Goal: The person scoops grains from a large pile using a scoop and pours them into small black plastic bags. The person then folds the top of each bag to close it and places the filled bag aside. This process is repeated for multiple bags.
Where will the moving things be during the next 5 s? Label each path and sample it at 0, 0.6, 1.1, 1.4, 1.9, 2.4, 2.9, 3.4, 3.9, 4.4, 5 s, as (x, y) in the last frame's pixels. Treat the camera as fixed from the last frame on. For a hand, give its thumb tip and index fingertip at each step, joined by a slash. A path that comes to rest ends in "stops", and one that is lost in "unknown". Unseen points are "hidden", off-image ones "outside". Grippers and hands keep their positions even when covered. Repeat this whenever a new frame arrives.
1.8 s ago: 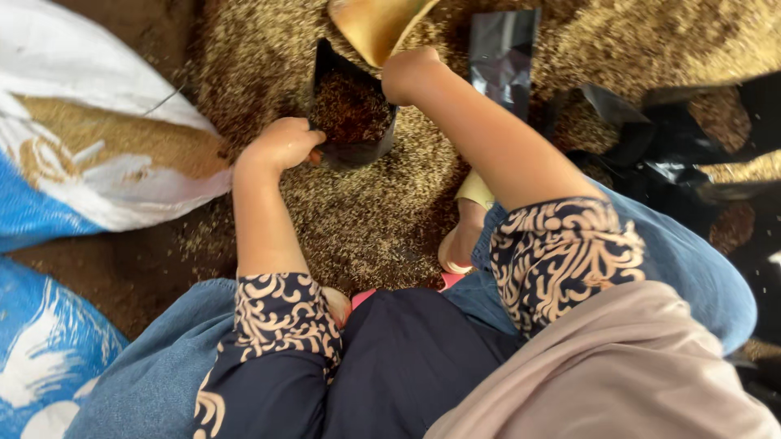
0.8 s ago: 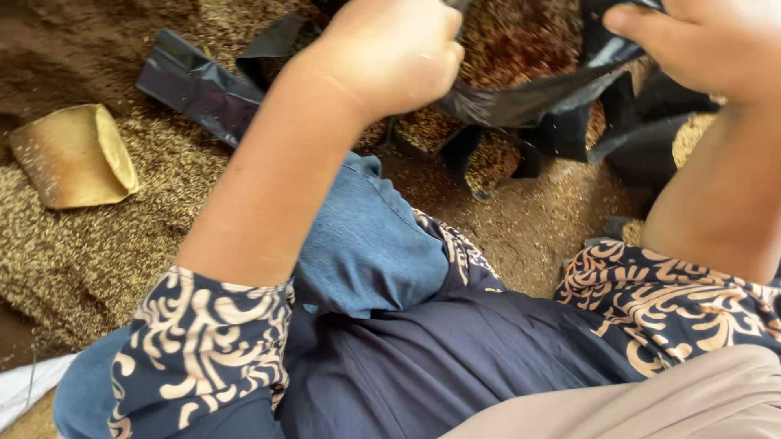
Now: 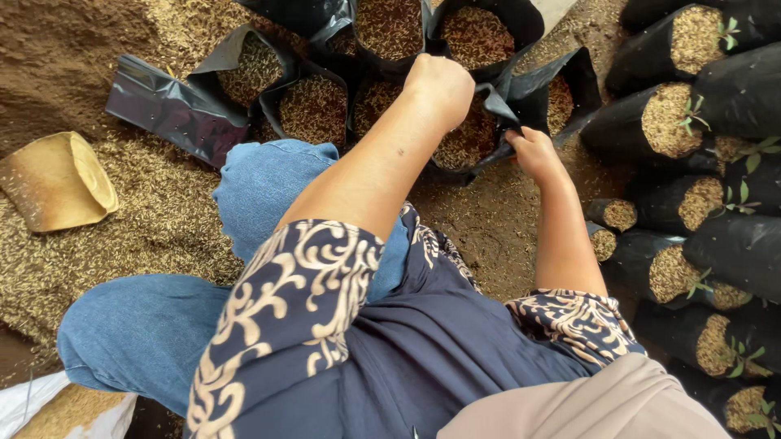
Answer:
black plastic bag: (466, 137) (461, 159) hidden hidden hidden hidden hidden hidden hidden hidden hidden
black plastic bag: (174, 110) (174, 110) (174, 110) (174, 110) (263, 65) (275, 61) (268, 84) (269, 91) (271, 93) (144, 42) (137, 257)
left hand: (446, 106)/(446, 104) (385, 56)/(370, 54) (139, 190)/(129, 190) (149, 255)/(156, 255) (210, 221)/(213, 218) (245, 184)/(249, 183) (309, 130)/(298, 124) (305, 142)/(298, 133) (308, 164)/(296, 133) (269, 139)/(261, 121) (130, 251)/(107, 233)
right hand: (510, 132)/(513, 140) (422, 62)/(436, 47) (155, 149)/(154, 117) (136, 162)/(139, 146) (280, 113)/(272, 87) (296, 105)/(294, 88) (286, 117)/(288, 108) (302, 142)/(303, 127) (292, 88)/(292, 80) (108, 8)/outside (88, 254)/(100, 241)

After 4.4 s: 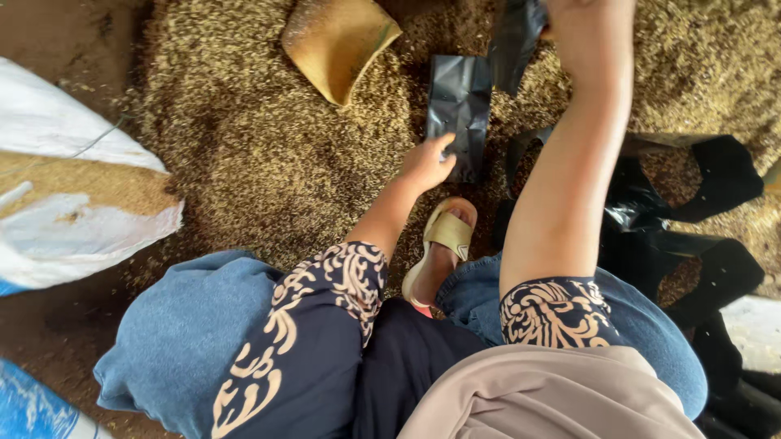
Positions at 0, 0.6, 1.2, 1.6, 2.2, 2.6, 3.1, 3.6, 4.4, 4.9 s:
black plastic bag: (516, 39) (295, 155) (191, 166) (222, 171) (244, 114) (259, 105) (254, 91) (239, 101) (249, 160) (272, 176)
left hand: (453, 158)/(450, 134) (272, 146)/(269, 111) (213, 210)/(211, 188) (223, 190)/(221, 173) (239, 133)/(253, 122) (232, 121)/(242, 120) (266, 152)/(262, 160) (227, 176)/(235, 185) (188, 161)/(215, 158) (240, 162)/(240, 151)
right hand: (540, 1)/outside (269, 132)/(278, 123) (216, 186)/(222, 185) (227, 163)/(236, 165) (254, 133)/(261, 126) (268, 109)/(272, 114) (285, 98)/(289, 102) (277, 147)/(283, 135) (276, 159)/(255, 162) (245, 148)/(243, 136)

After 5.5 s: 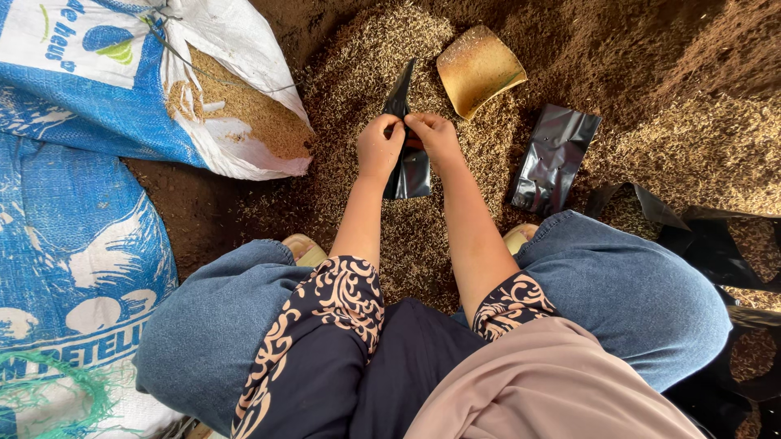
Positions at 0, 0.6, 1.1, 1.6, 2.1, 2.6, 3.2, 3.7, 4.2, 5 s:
black plastic bag: (406, 144) (415, 134) (421, 149) (408, 124) (424, 123) (386, 104) (413, 115) (417, 141) (400, 130) (401, 144)
left hand: (400, 125)/(398, 125) (380, 120)/(374, 119) (403, 137)/(397, 140) (391, 131)/(388, 133) (401, 135)/(401, 147) (370, 106)/(382, 116) (372, 125)/(368, 120) (394, 134)/(379, 110) (373, 123)/(370, 119) (356, 152)/(352, 135)
right hand: (409, 119)/(407, 121) (431, 112)/(430, 118) (435, 102)/(436, 105) (411, 127)/(419, 129) (435, 114)/(434, 119) (397, 131)/(401, 118) (462, 108)/(461, 105) (438, 104)/(444, 99) (422, 128)/(432, 122) (451, 140)/(451, 122)

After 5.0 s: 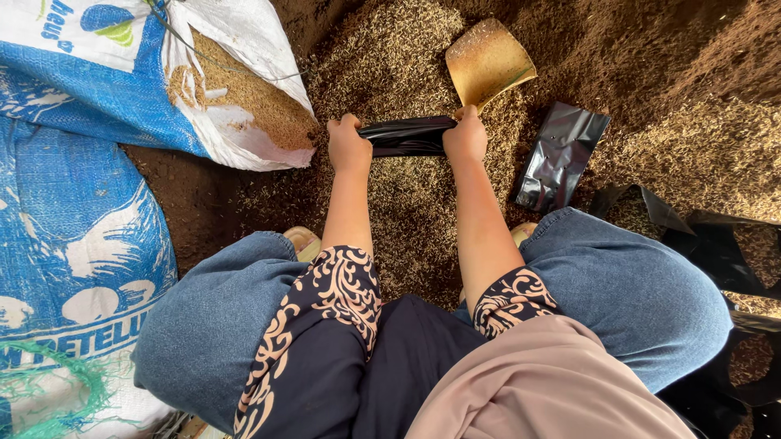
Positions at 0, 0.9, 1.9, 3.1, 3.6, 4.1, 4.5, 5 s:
black plastic bag: (406, 137) (407, 133) (392, 132) (449, 60) (449, 60) (449, 60) (449, 60) (412, 141)
yellow plastic scoop: (488, 63) (488, 63) (488, 63) (522, 51) (484, 53) (481, 53) (484, 62) (461, 85)
left hand: (360, 144)/(356, 126) (381, 138)/(348, 126) (371, 148)/(356, 129) (374, 71)/(357, 73) (399, 50)/(377, 56) (435, 35)/(436, 46) (422, 99)/(404, 78) (389, 119)/(382, 113)
right hand: (457, 134)/(458, 115) (444, 139)/(454, 121) (396, 172)/(396, 151) (546, 79)/(563, 38) (486, 73)/(507, 38) (483, 59)/(505, 52) (500, 60)/(512, 57) (483, 81)/(497, 74)

